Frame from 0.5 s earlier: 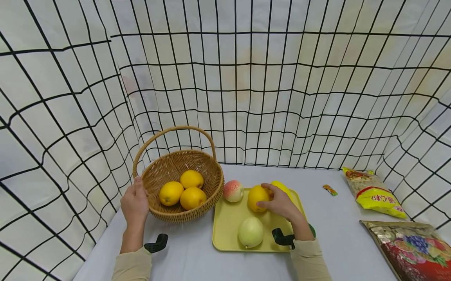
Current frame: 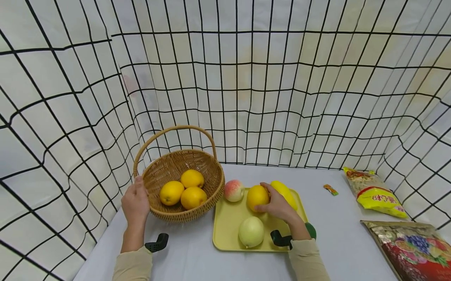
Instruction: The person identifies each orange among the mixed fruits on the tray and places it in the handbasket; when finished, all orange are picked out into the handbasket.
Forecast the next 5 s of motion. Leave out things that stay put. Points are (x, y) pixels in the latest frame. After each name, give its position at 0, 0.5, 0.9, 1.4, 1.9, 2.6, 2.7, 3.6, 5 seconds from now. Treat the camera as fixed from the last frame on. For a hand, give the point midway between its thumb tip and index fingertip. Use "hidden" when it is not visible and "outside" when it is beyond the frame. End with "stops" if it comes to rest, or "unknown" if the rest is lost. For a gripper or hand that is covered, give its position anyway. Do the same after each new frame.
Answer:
yellow-orange citrus fruit: (258, 199) (256, 199) (256, 198) (256, 191) (255, 184) (237, 174) (233, 174) (208, 173) (192, 180)
right hand: (248, 194) (247, 196) (247, 195) (248, 186) (246, 180) (229, 170) (226, 170) (199, 170) (183, 176)

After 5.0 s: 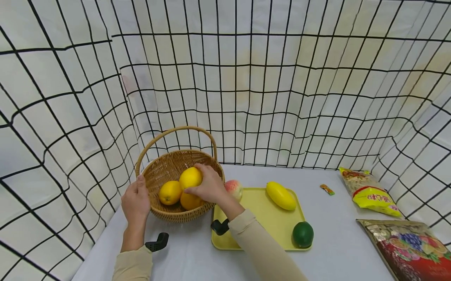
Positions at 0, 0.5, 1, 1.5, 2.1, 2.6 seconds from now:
right hand: (182, 176) (179, 173) (177, 174) (178, 173) (187, 178) (211, 184)

